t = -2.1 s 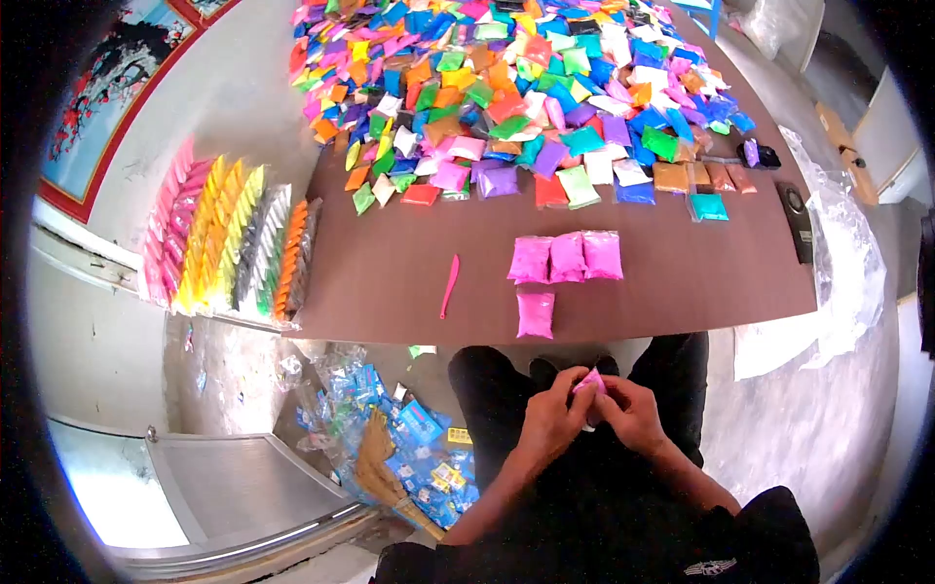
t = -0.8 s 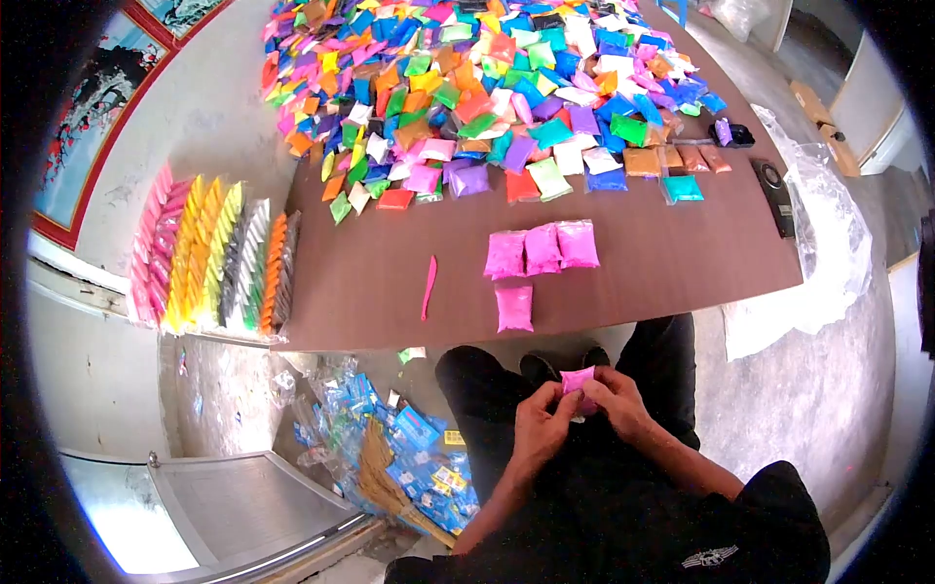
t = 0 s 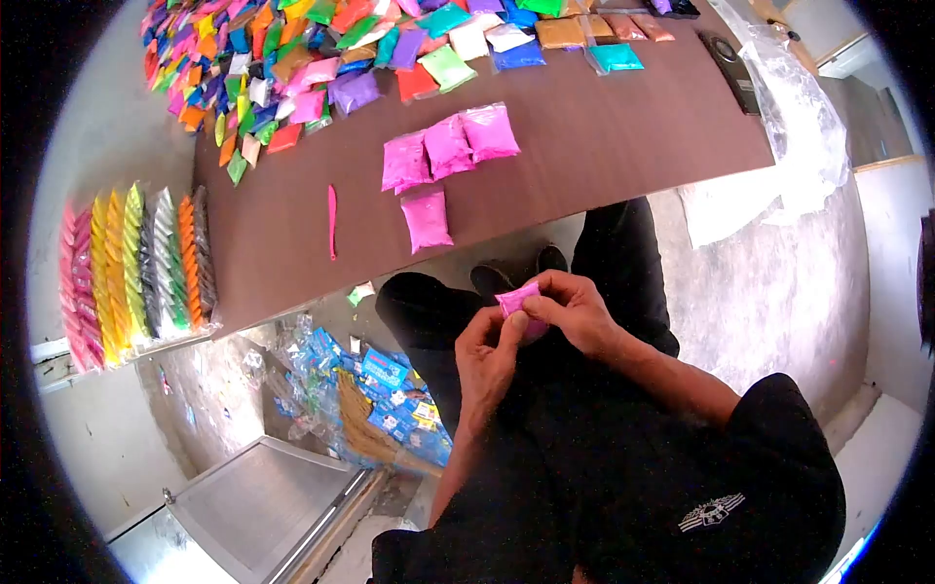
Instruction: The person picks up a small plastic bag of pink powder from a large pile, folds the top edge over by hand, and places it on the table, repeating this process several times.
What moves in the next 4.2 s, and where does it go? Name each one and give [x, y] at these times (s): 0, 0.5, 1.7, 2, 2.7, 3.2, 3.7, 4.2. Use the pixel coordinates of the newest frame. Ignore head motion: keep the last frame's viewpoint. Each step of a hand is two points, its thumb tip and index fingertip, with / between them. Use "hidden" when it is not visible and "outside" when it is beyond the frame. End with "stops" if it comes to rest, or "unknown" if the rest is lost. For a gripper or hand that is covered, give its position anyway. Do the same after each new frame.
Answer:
small bag of pink powder: [522, 308] [522, 320] [540, 325] [523, 313] [524, 325] [527, 327] [527, 322] [538, 277]
left hand: [518, 313]/[519, 313] [511, 314]/[511, 312] [520, 329]/[526, 313] [507, 319]/[501, 302] [512, 318]/[512, 314] [517, 318]/[516, 313] [514, 310]/[515, 308] [547, 287]/[544, 276]
right hand: [528, 304]/[520, 297] [526, 310]/[519, 304] [538, 305]/[524, 308] [534, 315]/[522, 289] [527, 313]/[522, 309] [527, 304]/[526, 301] [530, 306]/[527, 302] [558, 275]/[554, 272]

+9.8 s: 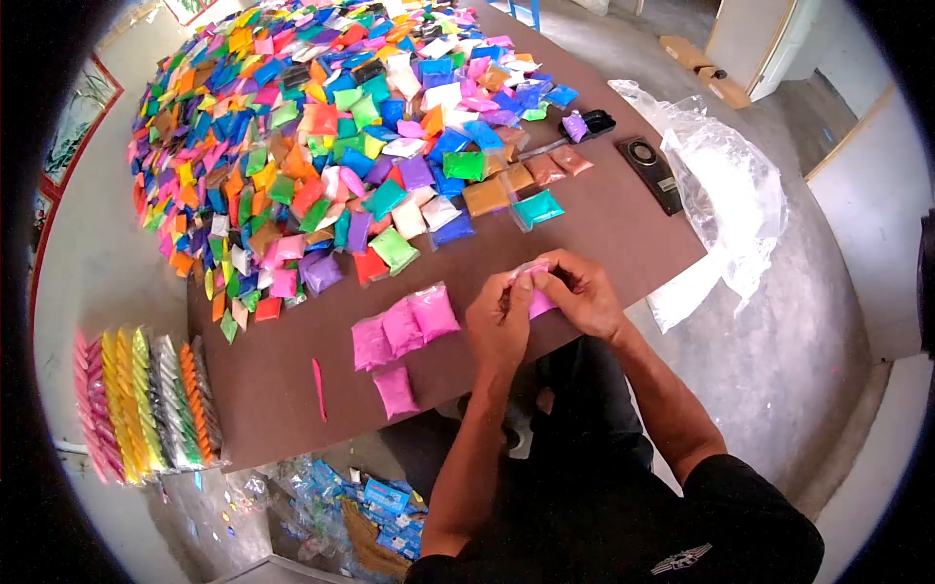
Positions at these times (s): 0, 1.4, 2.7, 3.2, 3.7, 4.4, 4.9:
small bag of pink powder: [536, 292] [530, 268] [540, 274] stops

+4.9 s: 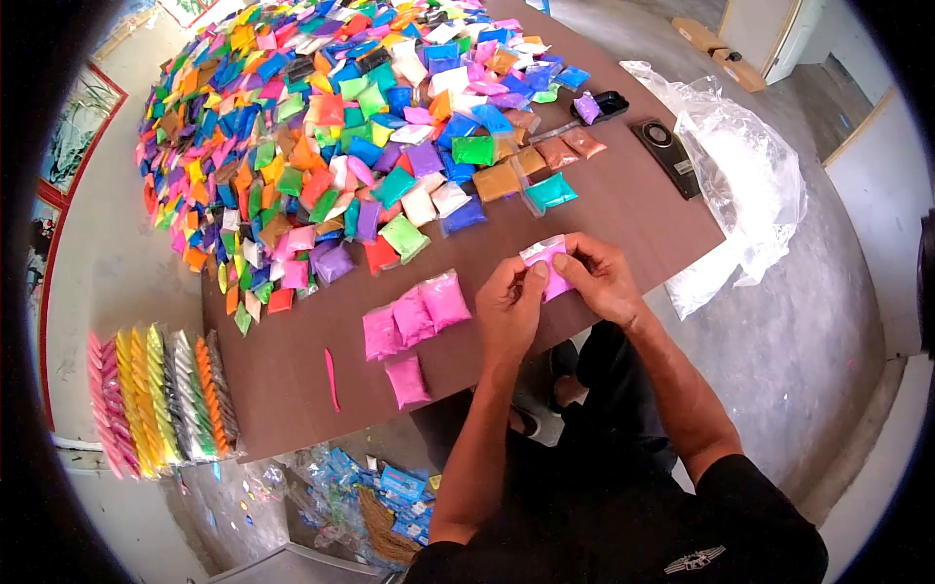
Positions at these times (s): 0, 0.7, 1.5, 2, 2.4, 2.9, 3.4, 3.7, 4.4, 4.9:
small bag of pink powder: [549, 267] [554, 275] [553, 267] [548, 258] [548, 248] [544, 256] [550, 266] [556, 275] [552, 271] [549, 267]
left hand: [540, 268]/[539, 267] [541, 269]/[544, 266] [545, 270]/[540, 270] [547, 268]/[537, 266] [554, 269]/[542, 253] [539, 267]/[535, 256] [542, 267]/[540, 258] [534, 264]/[537, 261] [539, 258]/[542, 264] [528, 252]/[534, 255]
right hand: [558, 261]/[549, 253] [556, 259]/[548, 254] [564, 249]/[553, 248] [559, 251]/[550, 247] [562, 249]/[555, 238] [559, 259]/[552, 244] [563, 259]/[558, 251] [565, 262]/[561, 259] [550, 247]/[547, 252] [554, 242]/[553, 245]

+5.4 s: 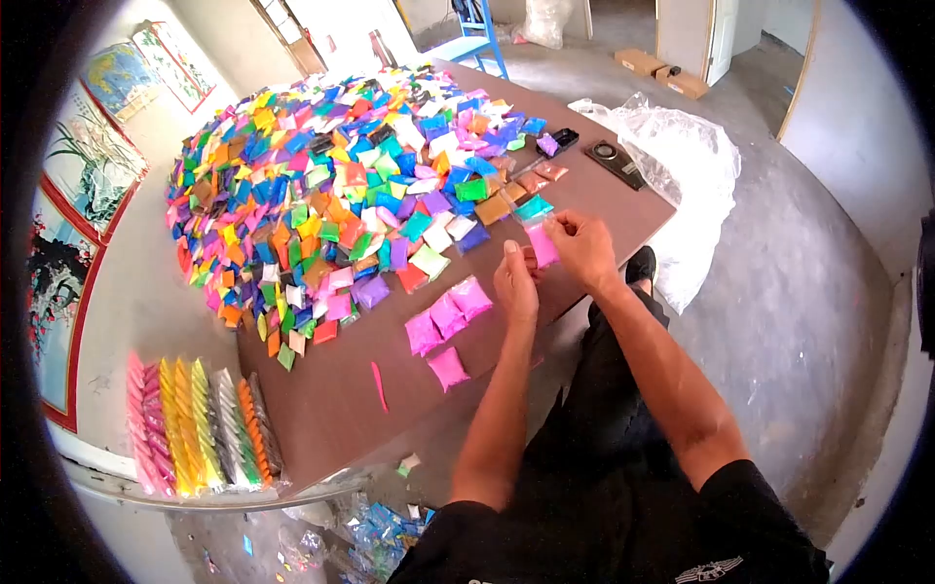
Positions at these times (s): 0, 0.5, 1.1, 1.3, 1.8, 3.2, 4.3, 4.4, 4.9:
small bag of pink powder: [542, 242] [548, 255] [554, 262] [554, 263] [551, 258] [528, 379] [535, 381] [538, 382] [541, 387]
left hand: [507, 241]/[536, 252] [540, 246]/[540, 258] [544, 246]/[547, 252] [541, 247]/[543, 253] [541, 250]/[544, 255] [522, 386]/[525, 391] [528, 376]/[530, 387] [531, 374]/[533, 384] [528, 379]/[527, 380]
right hand: [549, 222]/[552, 227] [558, 245]/[555, 244] [562, 251]/[560, 247] [562, 250]/[561, 247] [563, 246]/[560, 245] [535, 367]/[530, 369] [539, 370]/[531, 369] [540, 370]/[533, 369] [542, 373]/[538, 373]

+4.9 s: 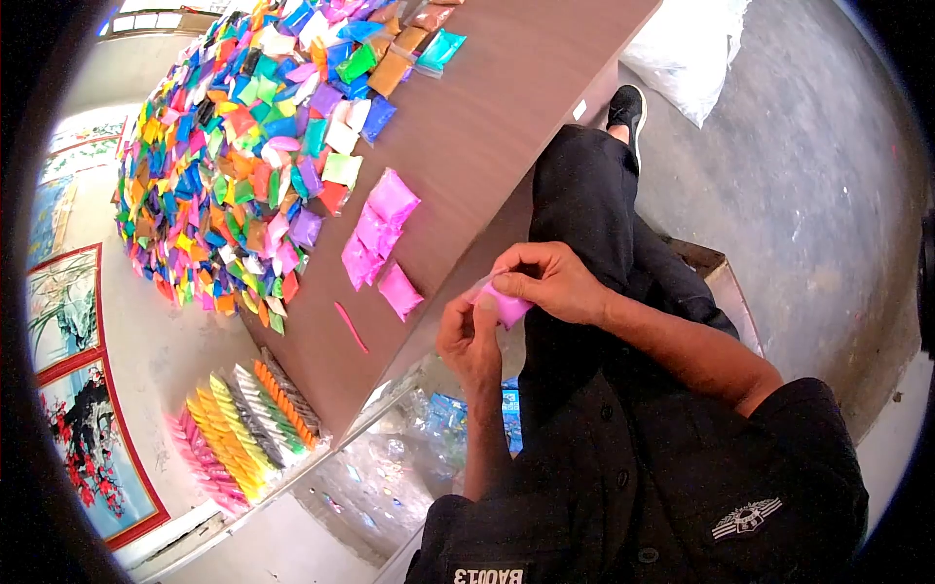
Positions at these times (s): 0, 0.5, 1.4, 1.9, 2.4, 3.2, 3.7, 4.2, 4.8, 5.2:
small bag of pink powder: [505, 301] [491, 287] [494, 279] [492, 278] [494, 278] [497, 288] [499, 291] [502, 294] [489, 276] [488, 274]
left hand: [484, 296]/[485, 295] [462, 298]/[473, 294] [485, 289]/[480, 289] [493, 286]/[494, 287] [497, 288]/[497, 288] [484, 288]/[484, 289] [482, 291]/[477, 287] [484, 292]/[478, 284] [489, 292]/[485, 284] [495, 292]/[488, 282]

